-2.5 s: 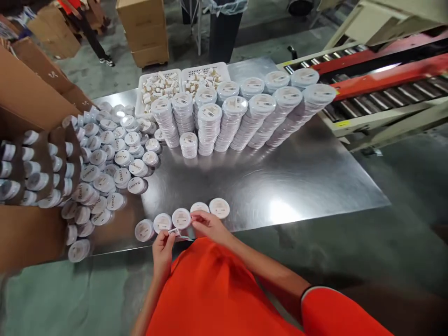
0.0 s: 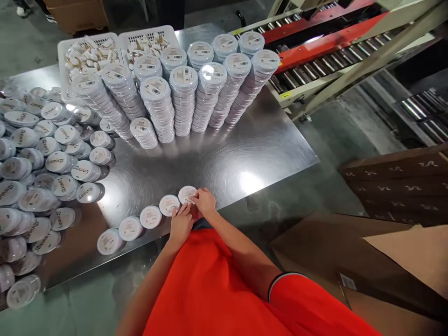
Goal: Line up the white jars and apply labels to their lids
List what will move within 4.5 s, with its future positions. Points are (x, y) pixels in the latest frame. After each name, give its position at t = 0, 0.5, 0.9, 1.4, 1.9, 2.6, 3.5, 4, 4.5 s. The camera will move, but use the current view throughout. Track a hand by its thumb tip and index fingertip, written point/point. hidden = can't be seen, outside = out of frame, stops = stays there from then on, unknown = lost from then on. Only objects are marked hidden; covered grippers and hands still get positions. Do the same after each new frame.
pale blue label strip: (196, 222) (192, 220) (183, 222) (180, 229) (176, 228) hidden (157, 233) (150, 245) (157, 233)
left hand: (192, 218)/(195, 218) (182, 211)/(186, 214) (178, 220)/(177, 219) (171, 219)/(173, 227) (174, 224)/(175, 229) (171, 225)/(177, 223) (152, 233)/(153, 230) (144, 237)/(146, 244) (153, 237)/(157, 239)
right hand: (192, 197)/(195, 198) (192, 200)/(192, 198) (180, 219)/(179, 215) (175, 218)/(178, 219) (177, 204)/(177, 207) (173, 205)/(177, 203) (155, 230)/(155, 224) (147, 235)/(151, 236) (159, 215)/(159, 218)

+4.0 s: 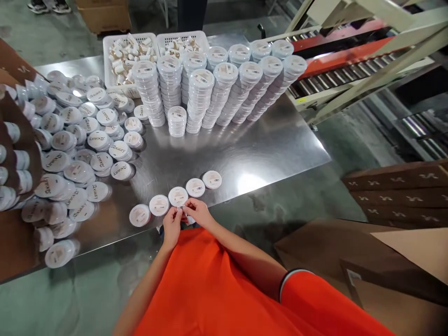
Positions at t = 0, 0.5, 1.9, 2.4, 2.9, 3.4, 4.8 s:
pale blue label strip: (186, 217) (185, 212) (175, 215) (162, 222) (163, 228) hidden (153, 225)
left hand: (182, 209)/(182, 216) (183, 214)/(185, 217) (168, 207)/(172, 209) (158, 217)/(159, 222) (156, 219)/(154, 229) (165, 224)/(167, 224) (145, 219)/(151, 219)
right hand: (183, 208)/(185, 210) (187, 196)/(186, 199) (172, 208)/(171, 206) (161, 217)/(163, 216) (163, 211)/(164, 214) (167, 202)/(167, 204) (151, 218)/(153, 213)

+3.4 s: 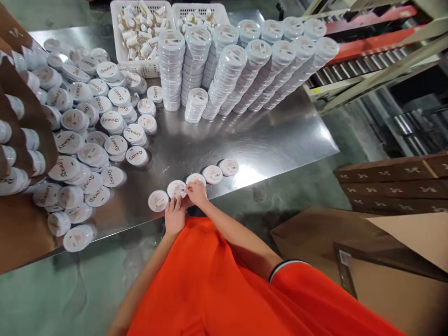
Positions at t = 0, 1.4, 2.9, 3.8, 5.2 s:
white round jar: (229, 167) (229, 167) (229, 167) (229, 167) (208, 170)
pale blue label strip: hidden (175, 211) (170, 222) stops
left hand: (184, 210)/(186, 210) (168, 205)/(173, 206) (168, 219)/(171, 224) (167, 219)/(169, 226) (157, 222)/(161, 228)
right hand: (186, 189)/(185, 191) (174, 204)/(174, 200) (165, 198)/(166, 200) (165, 194)/(167, 190) (207, 181)/(206, 170)

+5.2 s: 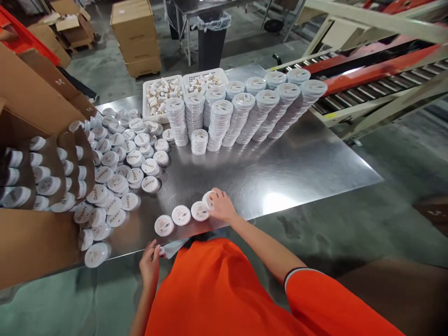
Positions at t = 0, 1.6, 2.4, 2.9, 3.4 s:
white round jar: (164, 226) (162, 219) (204, 206) stops
pale blue label strip: (171, 248) (145, 256) (164, 242) (152, 249) (150, 252)
left hand: (159, 247)/(163, 254) (131, 257)/(139, 254) (154, 235)/(156, 235) (142, 242)/(144, 242) (134, 248)/(138, 248)
right hand: (208, 210)/(208, 198) (164, 230)/(162, 219) (203, 220)/(222, 200) (196, 214)/(216, 202) (193, 216)/(217, 206)

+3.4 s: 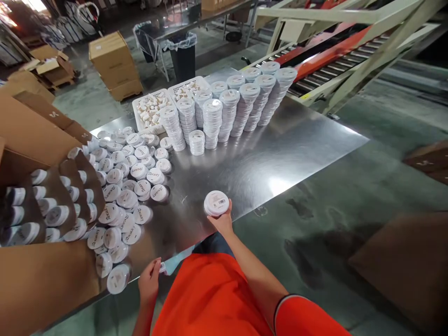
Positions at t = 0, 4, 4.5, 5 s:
pale blue label strip: (175, 261) hidden hidden (143, 255)

